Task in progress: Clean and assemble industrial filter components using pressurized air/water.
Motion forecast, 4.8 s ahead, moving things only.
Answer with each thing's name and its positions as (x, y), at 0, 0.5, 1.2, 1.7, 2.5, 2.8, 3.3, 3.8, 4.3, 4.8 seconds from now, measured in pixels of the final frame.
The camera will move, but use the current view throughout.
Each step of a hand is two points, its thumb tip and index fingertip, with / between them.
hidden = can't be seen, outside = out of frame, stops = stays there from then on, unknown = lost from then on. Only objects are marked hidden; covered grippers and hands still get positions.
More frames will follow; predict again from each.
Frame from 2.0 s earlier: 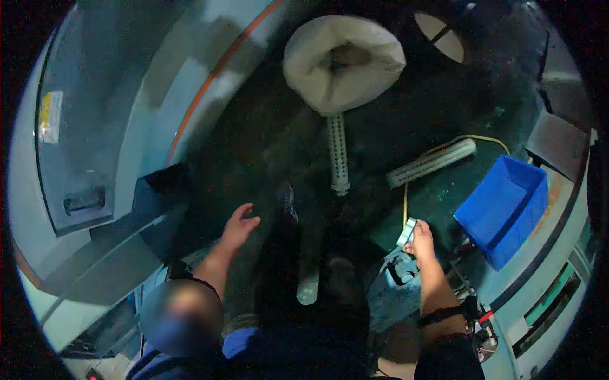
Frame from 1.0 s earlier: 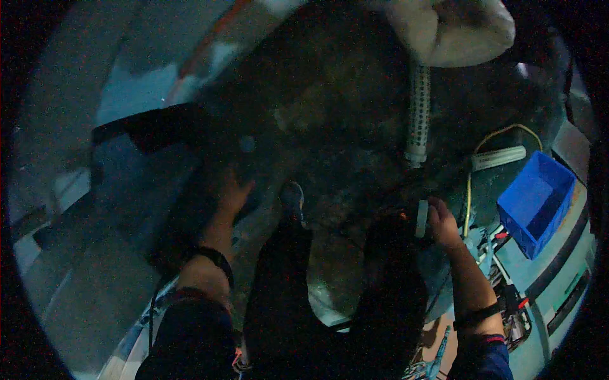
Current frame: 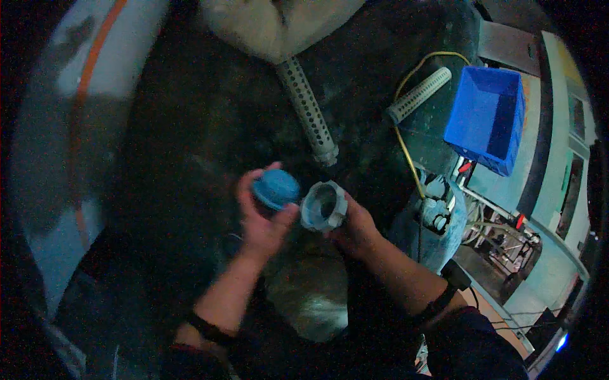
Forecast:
white scalloped screw cap: (324, 207) (443, 212) (458, 216) (465, 223) hidden hidden hidden hidden hidden hidden
blue round cap insert: (276, 189) (474, 211) (477, 207) (480, 208) hidden hidden hidden hidden hidden hidden
white perforated filter tube: (420, 95) (420, 95) (420, 95) (406, 80) hidden hidden hidden hidden hidden hidden
left hand: (299, 206)/(263, 170) (441, 241)/(446, 196) (405, 128)/(413, 121) (380, 98)/(384, 103) unknown
right hand: (339, 192)/(321, 197) (461, 195)/(431, 180) (470, 211)/(452, 200) (468, 217)/(457, 205) unknown

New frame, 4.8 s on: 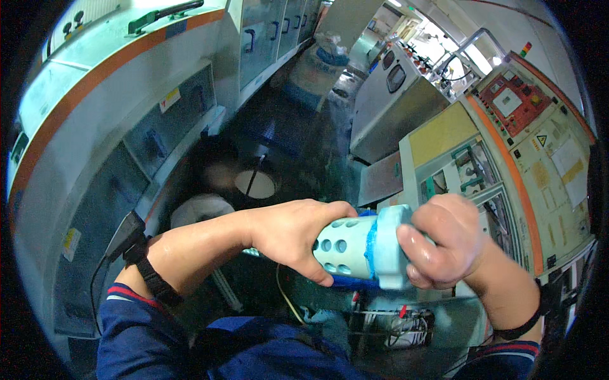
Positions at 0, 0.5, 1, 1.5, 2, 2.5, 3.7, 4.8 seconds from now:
white scalloped screw cap: (395, 247) (371, 254) (308, 265) (432, 223) (441, 230) (440, 241) (413, 212) (439, 193)
white perforated filter tube: (309, 242) (300, 253) (286, 262) (320, 228) (322, 247) (312, 249) (309, 216) (320, 205)
left hand: (325, 288)/(355, 227) (309, 290)/(334, 236) (287, 279)/(307, 248) (290, 254)/(298, 200) (188, 223)/(203, 231) (158, 213)/(164, 222) (117, 191)/(128, 188) (137, 194)/(147, 198)
right hand: (394, 267)/(390, 236) (378, 269)/(383, 235) (308, 267)/(321, 255) (442, 216)/(441, 208) (454, 222)/(450, 209) (451, 236)/(445, 221) (429, 192)/(416, 191) (455, 192)/(448, 176)

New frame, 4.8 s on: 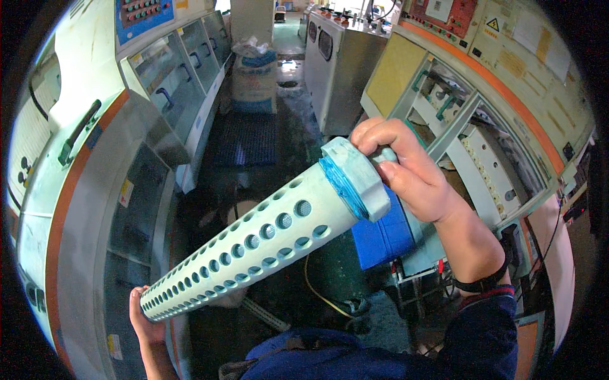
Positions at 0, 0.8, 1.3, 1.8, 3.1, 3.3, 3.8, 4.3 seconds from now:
white scalloped screw cap: (360, 177) (362, 188) (353, 194) (358, 204) (355, 215) (342, 207) (347, 231) (350, 210)
white perforated filter tube: (243, 249) (241, 259) (235, 262) (228, 270) (204, 268) (199, 260) (191, 281) (203, 258)
left hand: (133, 290)/(141, 290) (131, 295)/(138, 293) (123, 295)/(130, 293) (99, 317)/(99, 305) (70, 298)/(68, 283) (65, 290)/(68, 277) (54, 283)/(54, 269) (81, 263)/(89, 262)
right hand: (381, 164)/(364, 147) (381, 237)/(331, 147) (371, 242)/(322, 169) (338, 165)/(331, 190) (351, 200)/(340, 202) (340, 189)/(327, 190) (336, 208)/(326, 217) (363, 202)/(349, 186)

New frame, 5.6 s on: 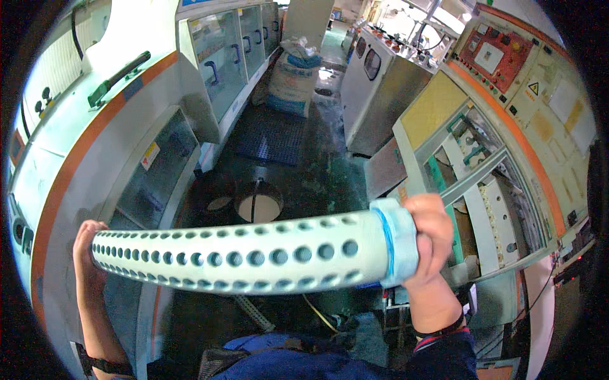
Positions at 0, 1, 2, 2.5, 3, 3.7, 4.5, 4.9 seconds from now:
white scalloped screw cap: (400, 242) (352, 227) hidden hidden hidden hidden hidden hidden
white perforated filter tube: (238, 256) (190, 293) hidden hidden hidden hidden hidden hidden
white perforated filter tube: (251, 311) (251, 311) (251, 311) (251, 311) (251, 311) (251, 311) (254, 302) (270, 315)
white scalloped cap with blue insert: (268, 327) (268, 327) (268, 327) (268, 327) (268, 327) (268, 327) (313, 327) (347, 325)
right hand: (411, 240)/(409, 217) (346, 215)/(331, 215) (140, 194)/(140, 192) (235, 220)/(236, 221) (297, 277)/(299, 276) (276, 303)/(280, 296) (250, 300)/(256, 289) (280, 313)/(272, 293)

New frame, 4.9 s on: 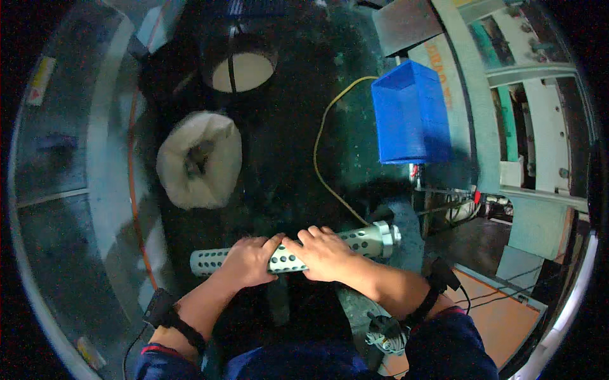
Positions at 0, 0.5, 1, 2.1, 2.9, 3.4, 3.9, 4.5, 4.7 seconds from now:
white perforated filter tube: (285, 256) (265, 259) (273, 302) (163, 365) (160, 370) (163, 379) outside outside outside
white scalloped cap with blue insert: (385, 238) (345, 204) (349, 205) (155, 295) (80, 264) (52, 305) hidden hidden hidden
left hand: (268, 271)/(274, 232) (260, 298)/(253, 268) (270, 355)/(244, 335) outside unknown
right hand: (305, 267)/(284, 236) (368, 201)/(363, 202) (420, 268)/(417, 261) unknown

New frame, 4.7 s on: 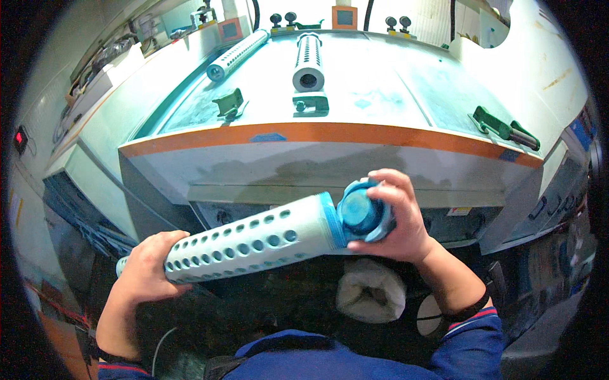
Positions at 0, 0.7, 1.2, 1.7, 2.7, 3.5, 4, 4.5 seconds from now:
white perforated filter tube: (238, 247) (231, 254) (252, 272) (283, 282) (230, 268) (346, 323) outside outside
white scalloped cap with blue insert: (364, 211) (387, 94) (389, 98) (389, 98) (389, 98) (389, 98) hidden hidden
light blue filter sleeve: hidden (282, 215) (328, 253) (369, 281) (522, 155) (464, 127) stops
left hand: (188, 284)/(186, 237) (211, 308)/(197, 263) (218, 305)/(218, 266) (231, 307)/(242, 268) (207, 307)/(203, 272) (310, 318)/(338, 298) outside outside
right hand: (353, 243)/(373, 190) (378, 102)/(406, 83) (329, 286)/(314, 279) (363, 300)/(363, 302) (565, 225)/(563, 219) (332, 349)/(365, 330) outside outside

